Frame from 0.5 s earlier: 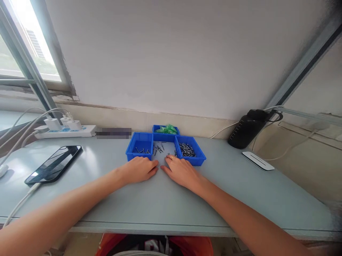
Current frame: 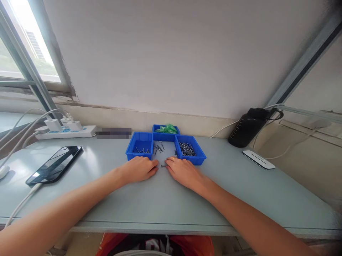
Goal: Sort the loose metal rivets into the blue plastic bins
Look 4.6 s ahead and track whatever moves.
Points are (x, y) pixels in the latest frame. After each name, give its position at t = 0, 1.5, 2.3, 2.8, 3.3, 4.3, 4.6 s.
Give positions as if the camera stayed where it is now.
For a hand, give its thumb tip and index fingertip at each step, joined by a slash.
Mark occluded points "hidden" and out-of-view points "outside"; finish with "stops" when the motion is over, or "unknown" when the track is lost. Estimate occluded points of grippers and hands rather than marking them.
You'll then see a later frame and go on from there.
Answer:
left hand: (157, 167)/(152, 170) (158, 169)/(157, 168) (161, 169)/(160, 169) (156, 168)/(156, 169) (159, 169)/(160, 170) (163, 171)/(160, 171) (159, 169)/(156, 171)
right hand: (168, 165)/(168, 167) (167, 168)/(168, 172) (169, 169)/(169, 172) (168, 166)/(170, 170) (167, 168)/(169, 172) (166, 171)/(169, 174) (168, 169)/(170, 172)

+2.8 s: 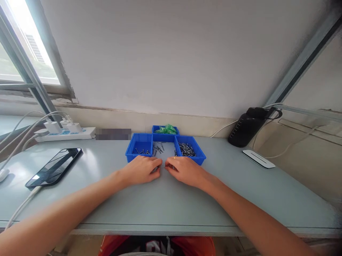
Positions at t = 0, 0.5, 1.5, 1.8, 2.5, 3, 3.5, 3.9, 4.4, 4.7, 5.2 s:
metal rivet: (163, 166) (163, 169) (164, 171) (164, 169) (164, 171) (166, 173) (165, 171) (164, 171) (164, 169) (165, 173) (165, 169)
left hand: (157, 169)/(156, 170) (160, 170)/(161, 171) (163, 172)/(161, 172) (160, 170)/(156, 172) (163, 171)/(159, 171) (164, 175)/(162, 175) (160, 174)/(157, 175) (161, 174)/(157, 177) (160, 170)/(158, 172) (164, 174)/(163, 174) (161, 171)/(157, 173)
right hand: (169, 166)/(171, 171) (167, 169)/(170, 173) (167, 172)/(170, 175) (168, 170)/(171, 173) (169, 173)/(171, 175) (169, 176)/(172, 177) (170, 174)/(171, 174) (167, 172)/(167, 172) (170, 171)/(171, 174) (167, 175)/(168, 177) (170, 170)/(173, 174)

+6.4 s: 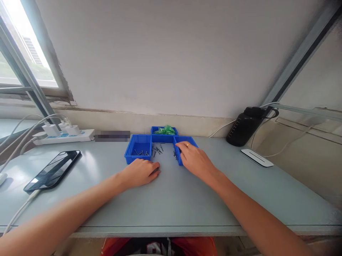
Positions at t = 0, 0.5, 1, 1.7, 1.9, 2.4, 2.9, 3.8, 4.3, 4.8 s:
metal rivet: hidden hidden hidden (172, 154) (171, 155) (170, 155) (166, 156) (161, 170) (162, 169) (164, 170)
right hand: (184, 152)/(176, 146) (165, 167)/(169, 164) (163, 165)/(167, 159) (163, 165)/(168, 161) (163, 166)/(169, 162) (164, 166)/(167, 161) (165, 166)/(167, 164) (168, 170)/(164, 174) (169, 169)/(167, 172) (167, 172)/(169, 175)

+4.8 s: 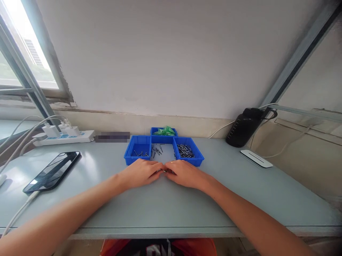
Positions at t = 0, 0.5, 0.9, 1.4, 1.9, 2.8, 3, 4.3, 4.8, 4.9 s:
black smartphone: (52, 171) (52, 171) (52, 171) (52, 171) (52, 171) (52, 171) (52, 171) (59, 165) (57, 156) (51, 155)
left hand: (160, 171)/(160, 173) (159, 172)/(156, 173) (161, 172)/(159, 176) (159, 175)/(158, 178) (161, 180)/(157, 180) (160, 175)/(159, 176) (160, 175)/(160, 175) (66, 165)/(42, 155) (72, 170)/(35, 144) (69, 170)/(26, 143)

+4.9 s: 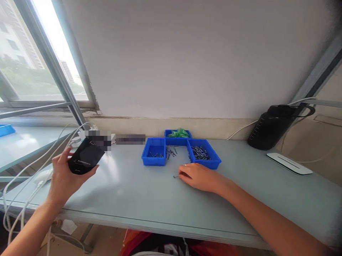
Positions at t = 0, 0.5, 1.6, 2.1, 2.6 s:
black smartphone: (87, 154) (89, 156) (93, 157) (89, 167) hidden
left hand: (99, 167)/(70, 145) (98, 168)/(77, 149) (97, 168)/(84, 148) (87, 163)/(79, 150) unknown

